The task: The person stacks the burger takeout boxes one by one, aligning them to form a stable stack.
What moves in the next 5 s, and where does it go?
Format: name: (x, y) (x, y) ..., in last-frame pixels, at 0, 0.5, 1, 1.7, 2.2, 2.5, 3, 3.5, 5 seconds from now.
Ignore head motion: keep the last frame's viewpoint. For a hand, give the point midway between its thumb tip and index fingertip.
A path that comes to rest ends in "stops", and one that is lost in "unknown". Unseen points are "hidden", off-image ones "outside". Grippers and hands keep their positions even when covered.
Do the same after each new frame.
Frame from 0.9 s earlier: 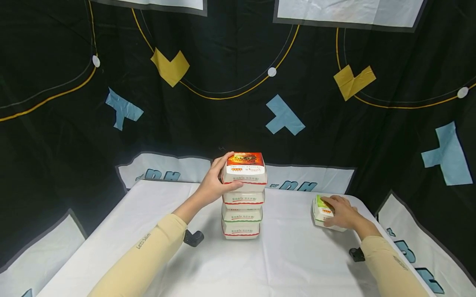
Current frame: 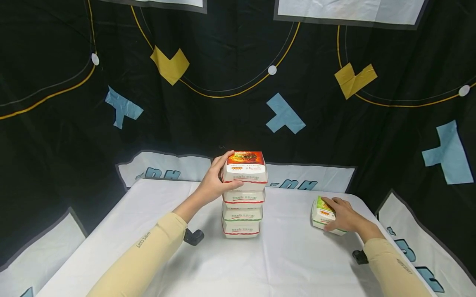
white burger box with green lid: (328, 215) (328, 215) (329, 215) (327, 211) (323, 203) (319, 197) (312, 187) (305, 179) (275, 148)
right hand: (315, 212) (315, 212) (316, 211) (314, 207) (312, 200) (310, 196) (303, 186) (296, 179) (268, 148)

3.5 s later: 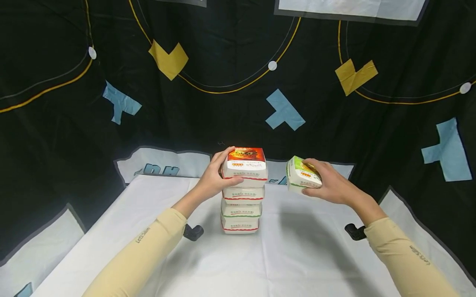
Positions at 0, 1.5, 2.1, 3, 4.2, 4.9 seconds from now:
white burger box with green lid: (304, 176) (275, 145) (259, 143) (246, 143) stops
right hand: (295, 176) (268, 145) (254, 143) (239, 144) stops

